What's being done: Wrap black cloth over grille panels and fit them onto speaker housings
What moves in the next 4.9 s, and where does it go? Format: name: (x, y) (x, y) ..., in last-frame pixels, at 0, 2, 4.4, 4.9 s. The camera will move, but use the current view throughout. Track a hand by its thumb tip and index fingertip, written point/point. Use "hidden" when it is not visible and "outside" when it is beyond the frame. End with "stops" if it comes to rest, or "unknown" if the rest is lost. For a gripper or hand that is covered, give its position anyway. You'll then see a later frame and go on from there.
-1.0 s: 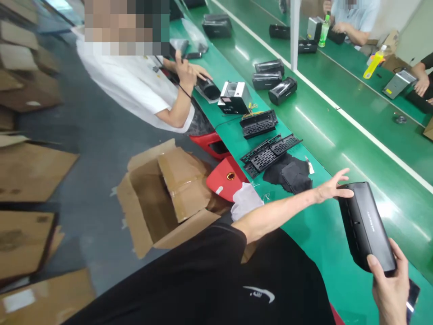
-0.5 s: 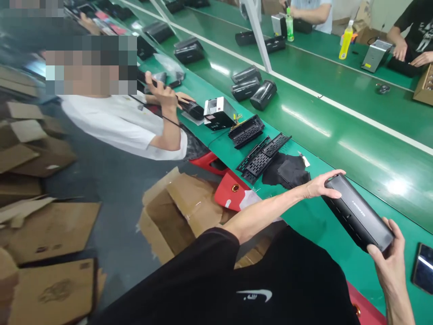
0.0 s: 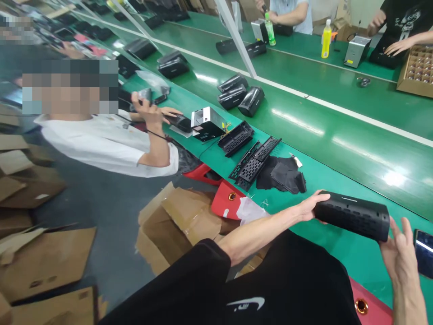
black speaker housing: (352, 217) (344, 232) hidden hidden
left hand: (333, 197)/(333, 197) (334, 205)/(331, 199) (285, 192)/(287, 192) (286, 182)/(290, 182)
right hand: (381, 227)/(389, 213) (364, 241)/(360, 236) unknown

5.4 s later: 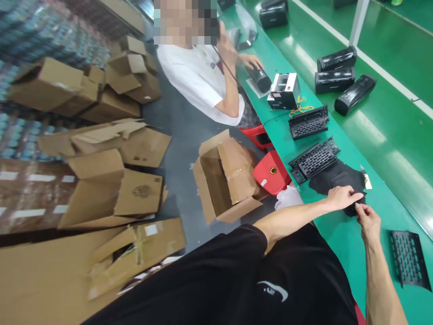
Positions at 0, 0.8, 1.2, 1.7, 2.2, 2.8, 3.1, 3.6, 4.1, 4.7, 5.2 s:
black perforated grille panel: (410, 259) (410, 259) (410, 259) (395, 258) (396, 260) (423, 290) (420, 292) (421, 294) (413, 285) stops
black cloth piece: (352, 200) (417, 276) (402, 278) (390, 257) (391, 259) (420, 288) (418, 290) (418, 292) (411, 284) stops
left hand: (357, 196)/(353, 196) (352, 190)/(351, 183) (400, 274)/(396, 261) (394, 245)/(401, 241) (400, 240)/(393, 232) (419, 259)/(409, 243) (416, 259)/(405, 244) (411, 263)/(408, 244) (408, 249)/(395, 238) (410, 249)/(398, 240) (411, 249)/(399, 239)
right hand: (355, 204)/(355, 207) (423, 286)/(424, 287) (426, 300)/(420, 292) (403, 271)/(399, 275) (421, 279)/(414, 282) outside outside outside outside outside outside

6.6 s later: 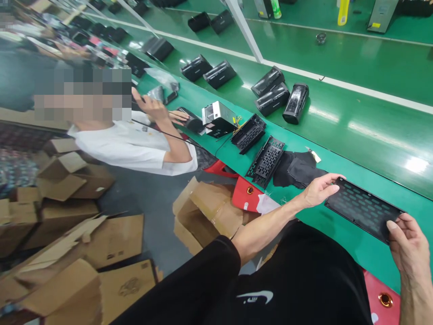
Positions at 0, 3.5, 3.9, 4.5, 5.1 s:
black speaker housing: (296, 103) (360, 191) (378, 204) (365, 211) (381, 216)
left hand: (342, 188)/(346, 179) (358, 169)/(366, 156) (360, 172)/(357, 137) (347, 189)/(354, 161) (355, 206)/(361, 173)
right hand: (387, 222)/(397, 218) (368, 208)/(427, 185) (404, 226)/(428, 208) (390, 225)/(410, 206) (372, 227)/(403, 196)

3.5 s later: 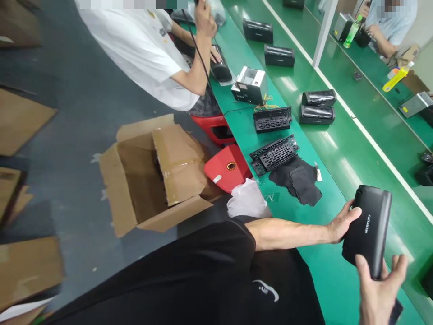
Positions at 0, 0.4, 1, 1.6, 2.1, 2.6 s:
black speaker housing: (367, 229) (373, 244) (361, 244) (367, 252) (359, 262) (346, 255)
left hand: (362, 210)/(364, 201) (363, 213)/(364, 184) (347, 220)/(355, 201) (346, 238)/(352, 212) (334, 246)/(344, 214) (329, 236)/(332, 216)
right hand: (355, 244)/(398, 246) (371, 270)/(388, 263) (362, 266)/(375, 256) (347, 262)/(378, 246) (350, 287)/(374, 272) (343, 277)/(354, 265)

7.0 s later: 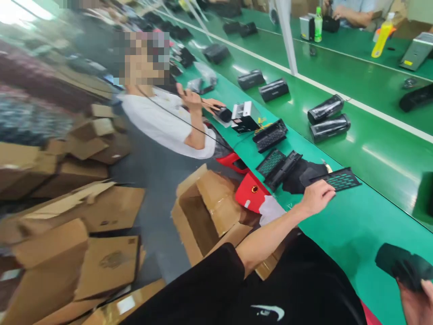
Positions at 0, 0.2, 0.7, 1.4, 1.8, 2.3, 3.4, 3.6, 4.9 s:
black perforated grille panel: (336, 181) (370, 225) (370, 238) (369, 235) (367, 234) (359, 231) (374, 238) (375, 242) (376, 253)
black cloth piece: (405, 265) (421, 271) (379, 245) (371, 237) (368, 237) (359, 232) (373, 232) (375, 239) (376, 253)
left hand: (334, 194)/(334, 195) (367, 237)/(363, 235) (371, 222)/(372, 230) (365, 233)/(368, 233) (362, 231)/(366, 232) (350, 222)/(347, 222) (368, 220)/(357, 214) (366, 224)/(358, 215) (364, 225)/(359, 220)
right hand: (422, 275)/(414, 269) outside (392, 254)/(389, 252) (381, 242)/(380, 239) (376, 240)/(377, 236) (372, 235)/(370, 237) (388, 236)/(386, 238) (393, 251)/(390, 244) (399, 265)/(403, 275)

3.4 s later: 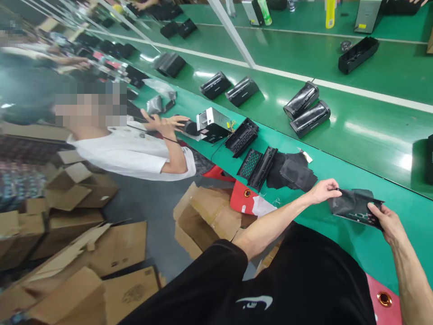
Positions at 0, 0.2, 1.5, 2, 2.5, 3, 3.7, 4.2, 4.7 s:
black perforated grille panel: (356, 209) (355, 213) (354, 223) (350, 222) (350, 220) (349, 219) (349, 216) (344, 207) (322, 166)
black cloth piece: (354, 203) (354, 210) (354, 223) (350, 222) (350, 220) (349, 219) (349, 216) (344, 207) (322, 166)
left hand: (344, 195)/(337, 191) (343, 198)/(337, 192) (336, 202)/(335, 197) (333, 197)/(335, 196) (333, 196)/(335, 193) (333, 195)/(334, 192) (328, 202)/(333, 188) (320, 195)/(328, 180) (296, 173)/(317, 162)
right hand: (368, 204)/(369, 205) (370, 217)/(371, 210) (374, 228)/(382, 234) (369, 229)/(383, 240) (370, 227)/(382, 240) (369, 228)/(381, 236) (372, 223)/(380, 230) (368, 213)/(369, 211) (342, 176)/(340, 178)

